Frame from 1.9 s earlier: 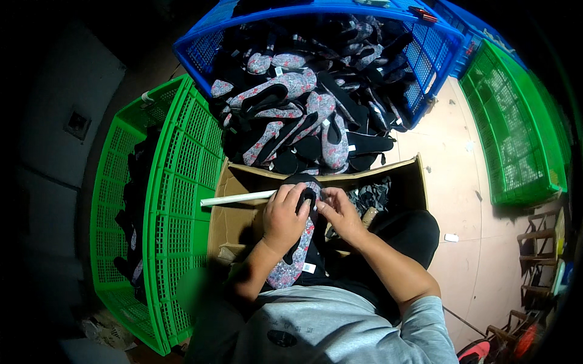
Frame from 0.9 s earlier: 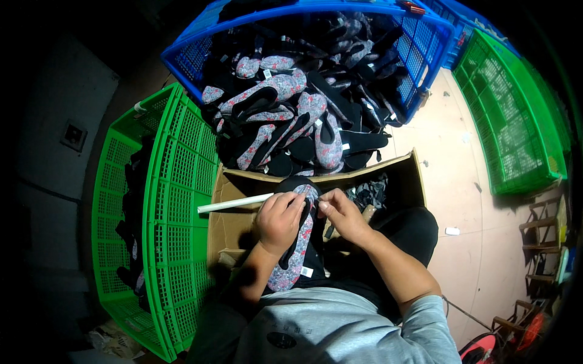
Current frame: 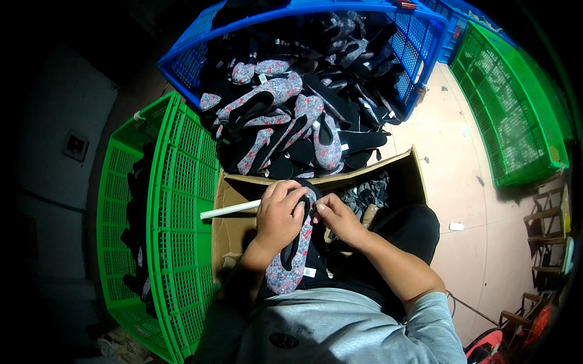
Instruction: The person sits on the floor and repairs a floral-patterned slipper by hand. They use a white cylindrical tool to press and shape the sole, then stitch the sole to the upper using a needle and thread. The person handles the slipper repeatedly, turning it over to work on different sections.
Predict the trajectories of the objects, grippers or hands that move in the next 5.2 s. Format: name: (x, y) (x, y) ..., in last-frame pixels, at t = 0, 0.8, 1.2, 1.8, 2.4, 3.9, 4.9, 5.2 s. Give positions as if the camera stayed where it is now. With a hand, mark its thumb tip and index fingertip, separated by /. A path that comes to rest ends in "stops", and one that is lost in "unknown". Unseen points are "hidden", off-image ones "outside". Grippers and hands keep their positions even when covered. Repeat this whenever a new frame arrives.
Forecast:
left hand: (299, 203)/(303, 191) (300, 205)/(299, 199) (301, 207)/(302, 199) (307, 225)/(316, 219) (314, 230)/(319, 224) (315, 231)/(322, 223) stops
right hand: (319, 206)/(319, 210) (317, 209)/(320, 207) (319, 205)/(322, 209) (326, 215)/(331, 210) (326, 221)/(332, 212) stops

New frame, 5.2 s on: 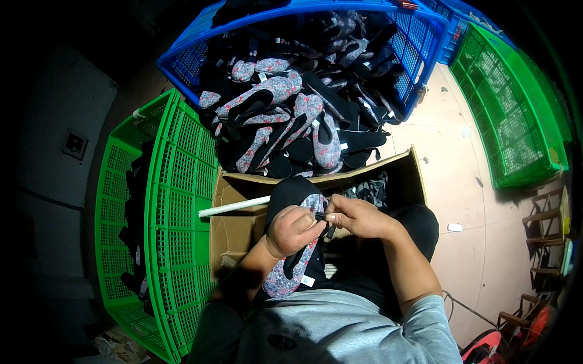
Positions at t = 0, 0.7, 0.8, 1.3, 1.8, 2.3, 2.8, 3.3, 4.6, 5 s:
floral fabric slipper with black sole: (295, 248) (295, 247) (295, 247) (296, 249) (307, 241) (308, 263) (299, 274) (321, 262) (293, 260) (286, 254)
left hand: (316, 232)/(323, 224) (317, 232)/(325, 224) (317, 232)/(324, 225) (308, 220)/(307, 201) (311, 201)/(311, 189) (304, 241)/(308, 231) (298, 260)/(307, 261) (312, 262)/(323, 233) (293, 238)/(286, 223) (279, 220)/(276, 216)
right hand: (328, 218)/(334, 215) (330, 215)/(336, 212) (331, 209)/(338, 208) (317, 221)/(323, 194) (325, 200)/(328, 186) (335, 232)/(331, 219) (323, 252)/(317, 245) (311, 249)/(307, 237) (308, 255)/(313, 248) (304, 253)/(310, 246)

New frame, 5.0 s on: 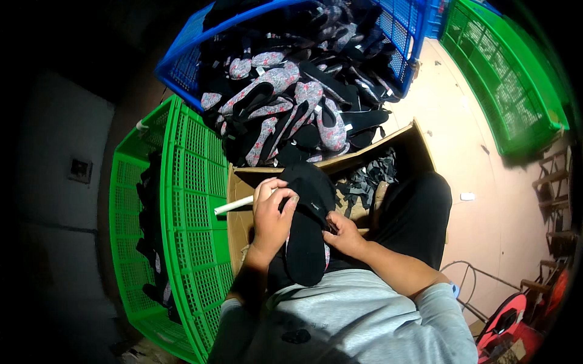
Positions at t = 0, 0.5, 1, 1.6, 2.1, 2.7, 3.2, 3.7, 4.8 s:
left hand: (296, 201)/(293, 196) (301, 206)/(307, 197) (300, 203)/(301, 197) (301, 205)/(300, 202) (299, 203)/(299, 201) (299, 203)/(298, 203) (300, 204)/(299, 203) (272, 196)/(268, 196) (329, 184)/(331, 178)
right hand: (324, 234)/(329, 225) (322, 232)/(328, 224) (320, 231)/(327, 224) (327, 217)/(332, 201) (314, 214)/(320, 206) (311, 214)/(318, 207) (311, 213)/(318, 206) (320, 216)/(326, 204) (317, 222)/(325, 218)

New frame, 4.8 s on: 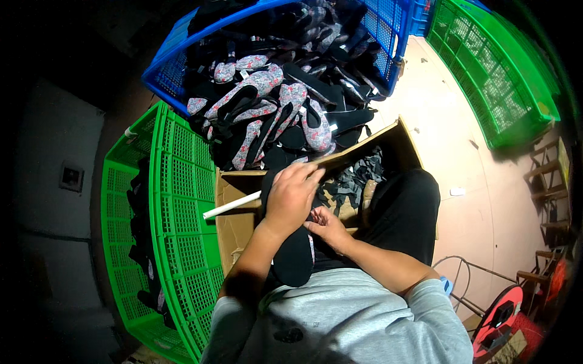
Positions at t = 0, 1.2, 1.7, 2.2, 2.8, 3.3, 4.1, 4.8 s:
floral fabric slipper with black sole: (294, 238) (291, 252) (290, 249) (289, 247) (256, 221) (256, 220) (257, 219) (268, 217)
left hand: (313, 186)/(313, 180) (268, 242)/(260, 250) (272, 244)/(263, 247) (268, 235)/(257, 239) (232, 221)/(225, 219) (232, 221)/(225, 219) (237, 218)/(231, 216) (268, 223)/(271, 218)
right hand: (304, 224)/(311, 219) (299, 241)/(310, 238) (302, 237)/(315, 235) (303, 234)/(309, 231) (307, 230)/(303, 219) (307, 227)/(303, 216) (307, 225)/(303, 218) (313, 221)/(308, 217)

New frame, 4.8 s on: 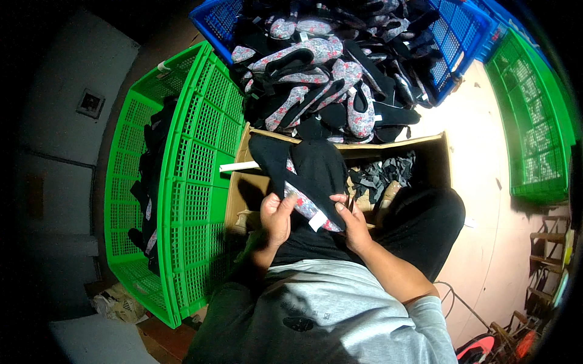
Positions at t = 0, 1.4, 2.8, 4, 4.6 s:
floral fabric slipper with black sole: (293, 188) (296, 190) (297, 190) (282, 186) (279, 186)
small dark thread snips: (351, 204) (342, 198) (341, 200) (349, 192) (330, 205)
left hand: (293, 196)/(297, 191) (300, 189)/(303, 192) (308, 189)/(307, 199) (293, 209)/(296, 198) (252, 183)/(274, 166)
right hand: (336, 205)/(332, 200) (340, 206)/(343, 193) (339, 208)/(341, 196) (346, 197)/(345, 190) (335, 211)/(329, 201)

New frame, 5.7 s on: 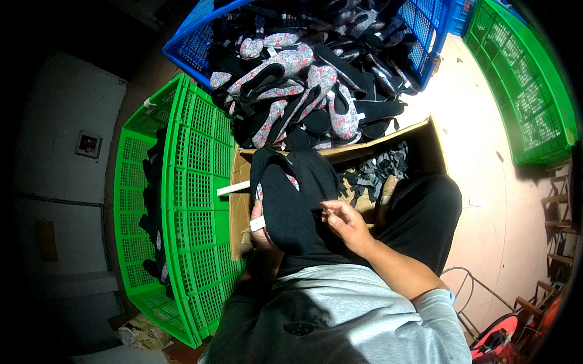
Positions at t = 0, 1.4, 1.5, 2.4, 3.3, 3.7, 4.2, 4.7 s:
floral fabric slipper with black sole: (281, 202) (289, 204) (289, 204) (288, 204) (269, 194) (273, 198) (349, 188) (297, 221)
small dark thread snips: (326, 211) (323, 216) (323, 216) (323, 216) (365, 196) (349, 212) hidden hidden
left hand: (253, 203)/(274, 184) (259, 203)/(280, 185) (259, 203)/(281, 185) (259, 206)/(279, 187) (260, 199)/(267, 186) (291, 213)/(285, 210) (349, 202)/(350, 179) (286, 228)/(304, 219)
right hand: (329, 218)/(322, 207) (326, 224)/(320, 212) (326, 224)/(320, 212) (325, 224)/(320, 213) (352, 192)/(345, 197) (334, 219)/(330, 198) (389, 228)/(400, 190) (315, 257)/(308, 237)

